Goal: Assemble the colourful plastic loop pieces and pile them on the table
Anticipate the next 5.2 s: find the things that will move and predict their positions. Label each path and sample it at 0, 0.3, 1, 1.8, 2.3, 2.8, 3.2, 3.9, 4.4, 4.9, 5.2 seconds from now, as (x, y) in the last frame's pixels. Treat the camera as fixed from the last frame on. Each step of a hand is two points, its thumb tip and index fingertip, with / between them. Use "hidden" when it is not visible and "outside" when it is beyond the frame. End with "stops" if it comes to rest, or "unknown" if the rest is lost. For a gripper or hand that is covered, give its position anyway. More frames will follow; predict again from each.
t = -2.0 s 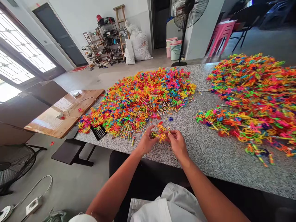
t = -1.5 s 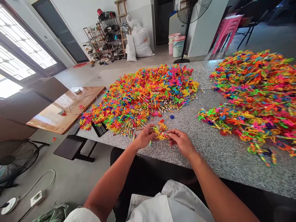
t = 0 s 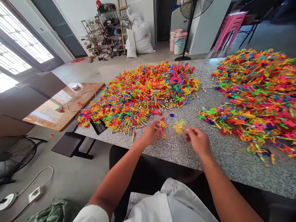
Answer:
pink and yellow plastic loop toy: (163, 134) (162, 136) (158, 139) (158, 132) (159, 134) (169, 127) hidden hidden hidden hidden hidden
red and yellow plastic loop toy: (162, 123) (162, 123) (162, 123) (162, 123) (162, 123) (162, 122) (163, 122) (158, 128) (165, 132) (166, 136) (165, 136)
left hand: (161, 130)/(161, 123) (160, 132)/(158, 128) (161, 137)/(160, 134) (158, 128)/(157, 123) (159, 130)/(158, 124) (161, 125)/(160, 119) (162, 123)/(159, 122) (156, 129)/(158, 128) (166, 135)/(165, 129) (166, 137)/(169, 127) (165, 137)/(169, 126)
right hand: (189, 128)/(187, 128) (190, 121)/(188, 120) (152, 117)/(153, 116) (166, 133)/(164, 131) (166, 135)/(164, 132) (179, 129)/(177, 128) (178, 112)/(176, 112) (172, 123)/(174, 124) (173, 133)/(171, 133) stops

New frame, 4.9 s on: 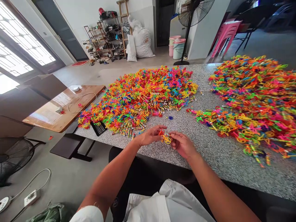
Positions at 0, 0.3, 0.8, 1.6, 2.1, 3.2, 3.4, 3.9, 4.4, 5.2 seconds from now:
red and yellow plastic loop toy: (165, 138) (164, 137) (163, 138) (202, 112) hidden hidden hidden hidden hidden hidden
pink and orange plastic loop toy: hidden hidden hidden hidden hidden (153, 132) (154, 130) (157, 131) (159, 133) hidden
left hand: (165, 138)/(168, 129) (164, 138)/(168, 128) (163, 138)/(167, 127) (142, 122)/(142, 118) (142, 117)/(142, 115) (155, 137)/(152, 136) (156, 132)/(153, 133) (158, 130)/(156, 134) (160, 133)/(157, 136) (148, 117)/(146, 115)
right hand: (171, 135)/(169, 134) (171, 137)/(169, 135) (170, 138)/(168, 136) (201, 119)/(201, 118) (144, 124)/(144, 125) (160, 132)/(159, 130) (159, 135)/(160, 134) (163, 132)/(165, 130) (164, 135)/(165, 133) (158, 117)/(156, 114)

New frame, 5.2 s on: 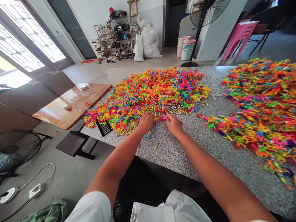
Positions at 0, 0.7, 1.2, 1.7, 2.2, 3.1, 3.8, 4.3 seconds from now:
blue and yellow plastic loop toy: hidden (156, 123) (159, 131) (163, 134) (163, 135) (223, 130) hidden hidden
pink and red plastic loop toy: (163, 118) (163, 118) (163, 118) (163, 118) (163, 118) (171, 124) (156, 125) (158, 130)
left hand: (155, 120)/(153, 118) (153, 126)/(154, 125) (160, 129)/(157, 131) (163, 133)/(162, 134) (163, 134)/(162, 135) (170, 122)/(168, 120) (159, 128)/(159, 129) (163, 129)/(162, 129)

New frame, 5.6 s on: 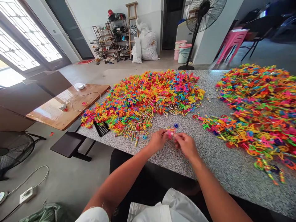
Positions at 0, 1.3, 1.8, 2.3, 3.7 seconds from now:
green and yellow plastic loop toy: hidden (149, 124) (160, 131) (163, 133) hidden
left hand: (165, 131)/(166, 132) (148, 126)/(149, 125) (159, 128)/(156, 128) (162, 133)/(160, 132) (148, 133)/(145, 132)
right hand: (177, 133)/(178, 135) (161, 129)/(163, 127) (165, 132)/(165, 131) (167, 136)/(166, 135) (168, 134)/(169, 133)

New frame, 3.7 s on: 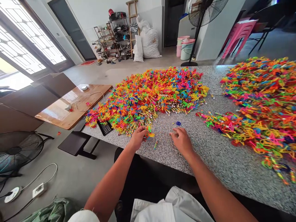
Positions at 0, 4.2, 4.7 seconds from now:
yellow, green and orange plastic loop toy: (149, 134) (156, 138) (155, 137)
left hand: (150, 132)/(148, 131) (156, 141)/(155, 139) (154, 139)/(153, 137)

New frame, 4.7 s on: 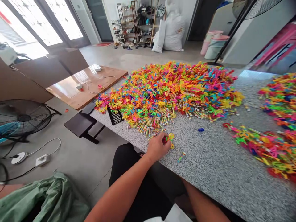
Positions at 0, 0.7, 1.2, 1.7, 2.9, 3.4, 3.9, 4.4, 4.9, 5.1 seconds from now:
yellow, green and orange plastic loop toy: (170, 139) (174, 145) (184, 156) (185, 155) (185, 151) (188, 157) (187, 156) (188, 158) (189, 162) (189, 161)
left hand: (169, 142)/(168, 138) (179, 149)/(174, 142) (181, 158)/(180, 148) (186, 165)/(183, 156) (183, 155)/(181, 156) (185, 162)/(186, 157) (185, 160)/(183, 156) (185, 161)/(182, 156) (185, 167)/(181, 161) (188, 170)/(185, 160)

